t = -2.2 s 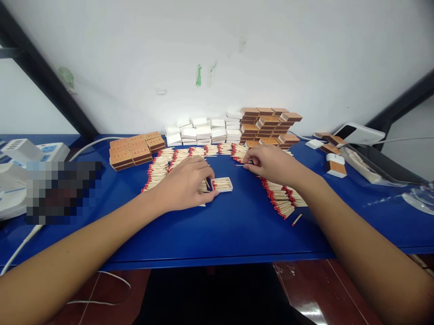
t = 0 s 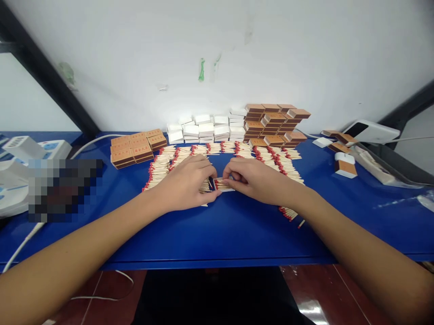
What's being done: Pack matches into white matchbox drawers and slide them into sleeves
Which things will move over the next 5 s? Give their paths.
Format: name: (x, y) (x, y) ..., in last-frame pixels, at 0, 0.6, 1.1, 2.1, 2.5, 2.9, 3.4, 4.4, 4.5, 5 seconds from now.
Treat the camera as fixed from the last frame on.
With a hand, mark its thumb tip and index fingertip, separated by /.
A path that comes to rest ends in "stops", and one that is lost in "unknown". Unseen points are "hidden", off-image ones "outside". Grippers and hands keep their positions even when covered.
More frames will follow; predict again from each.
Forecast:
red-tipped match: hidden (245, 162) (245, 163) (224, 182) hidden hidden hidden hidden hidden hidden
right hand: (223, 180)/(228, 183) (247, 160)/(252, 165) (252, 162)/(252, 167) (230, 183)/(234, 187) (232, 182)/(237, 186) (241, 165)/(245, 170) (250, 161)/(250, 165) (249, 168)/(256, 171) (251, 167)/(256, 172) (247, 167)/(252, 171)

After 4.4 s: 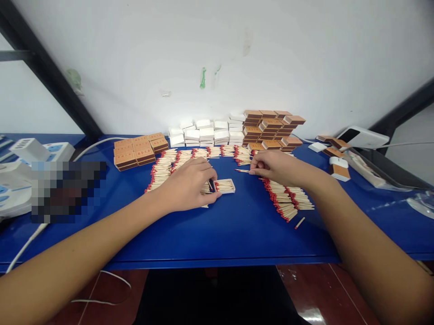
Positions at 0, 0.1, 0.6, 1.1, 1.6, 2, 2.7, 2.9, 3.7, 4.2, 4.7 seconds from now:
red-tipped match: (243, 171) (243, 170) (242, 171) (240, 171) (223, 184) hidden hidden hidden hidden hidden hidden
red-tipped match: hidden hidden hidden hidden hidden (244, 163) (244, 167) (243, 169) (223, 181) hidden hidden
right hand: (248, 171)/(255, 174) (250, 170)/(255, 175) (246, 170)/(252, 174) (242, 169)/(246, 173) (229, 185)/(231, 188) (251, 162)/(251, 166) (246, 167)/(248, 169) (246, 166)/(249, 171) (230, 176)/(232, 181) (248, 163)/(246, 166) (242, 165)/(245, 169)

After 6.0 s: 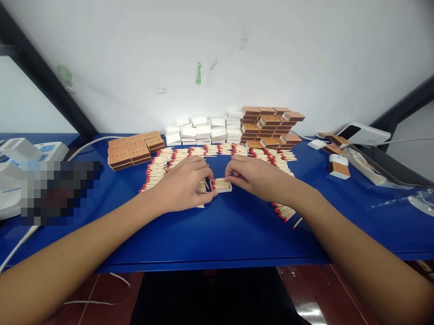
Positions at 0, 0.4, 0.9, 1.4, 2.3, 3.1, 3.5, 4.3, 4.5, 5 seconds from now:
red-tipped match: hidden hidden (245, 163) (245, 163) (245, 163) (245, 163) (243, 164) (219, 183) (219, 183) hidden
right hand: (226, 178)/(231, 181) (225, 178)/(227, 181) (253, 156)/(255, 161) (250, 160)/(251, 164) (248, 159)/(250, 164) (246, 163)/(250, 166) (245, 164)/(247, 168) (222, 184)/(226, 187) (225, 182)/(228, 186) (226, 183)/(227, 187)

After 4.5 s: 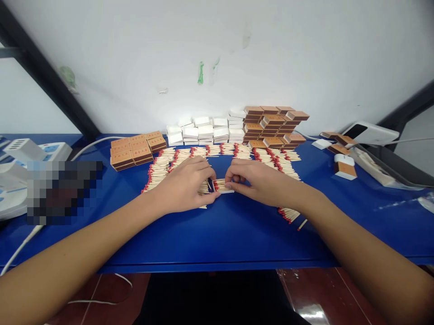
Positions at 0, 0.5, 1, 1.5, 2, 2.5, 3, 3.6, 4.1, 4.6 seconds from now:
white matchbox drawer with matches: (224, 186) (223, 185) (223, 186) (224, 185) (221, 185) (222, 188) (222, 185) (215, 170) (216, 169) (216, 165)
brown matchbox sleeve: (298, 115) (298, 115) (298, 115) (298, 115) (298, 115) (295, 112) (308, 107) (237, 172) (235, 166) (234, 160)
left hand: (220, 192)/(214, 185) (220, 193)/(214, 184) (219, 192)/(214, 185) (214, 182)/(214, 179) (218, 193)/(214, 183) (217, 197)/(215, 184) (219, 193)/(214, 184) (211, 175)/(206, 168) (212, 177)/(209, 167) (212, 174)/(211, 162)
right hand: (227, 182)/(230, 187) (228, 183)/(229, 187) (225, 183)/(229, 187) (223, 186)/(225, 177) (225, 189)/(229, 179) (288, 120)/(295, 113) (296, 105)/(310, 104) (236, 185)/(234, 168) (232, 177)/(236, 167) (230, 171)/(229, 158)

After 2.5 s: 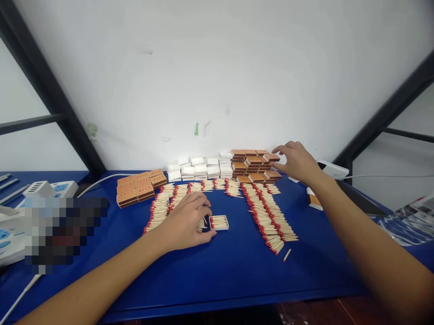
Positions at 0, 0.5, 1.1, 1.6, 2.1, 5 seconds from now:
white matchbox drawer with matches: (219, 223) (219, 220) (212, 206) (213, 205) (213, 202) hidden
brown matchbox sleeve: (272, 157) (280, 154) (231, 208) (229, 204) (228, 200) (125, 177)
left hand: (215, 232)/(212, 219) (216, 228)/(212, 218) (209, 211)/(205, 204) (210, 213)/(207, 203) (210, 210)/(209, 199) (130, 179)/(121, 175)
right hand: (268, 162)/(273, 157) (271, 152)/(282, 151) (231, 219)/(229, 203) (227, 212)/(230, 203) (225, 208)/(224, 196) (231, 187)/(228, 191)

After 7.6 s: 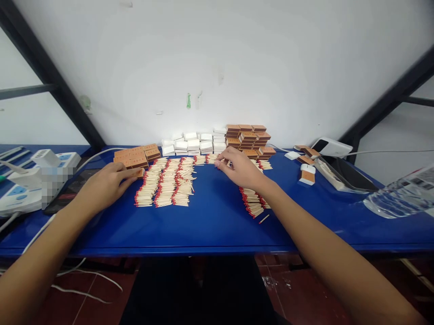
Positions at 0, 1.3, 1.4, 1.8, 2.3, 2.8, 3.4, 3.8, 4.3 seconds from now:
brown matchbox sleeve: (135, 172) hidden hidden hidden (126, 175) stops
empty white matchbox drawer: (167, 143) (168, 142) (171, 142) (171, 146) (209, 188) stops
left hand: (137, 176)/(141, 172) (175, 147)/(174, 143) (178, 148)/(178, 145) (184, 148)/(179, 150) (207, 195)/(211, 185) (207, 196)/(205, 189) (205, 194)/(202, 188) stops
right hand: (215, 162)/(216, 167) (219, 162)/(219, 166) (219, 161)/(219, 166) (225, 159)/(224, 163) (229, 169)/(230, 172) (227, 170)/(232, 173) (230, 170)/(232, 172) (224, 171)/(227, 175) (230, 169)/(232, 174)

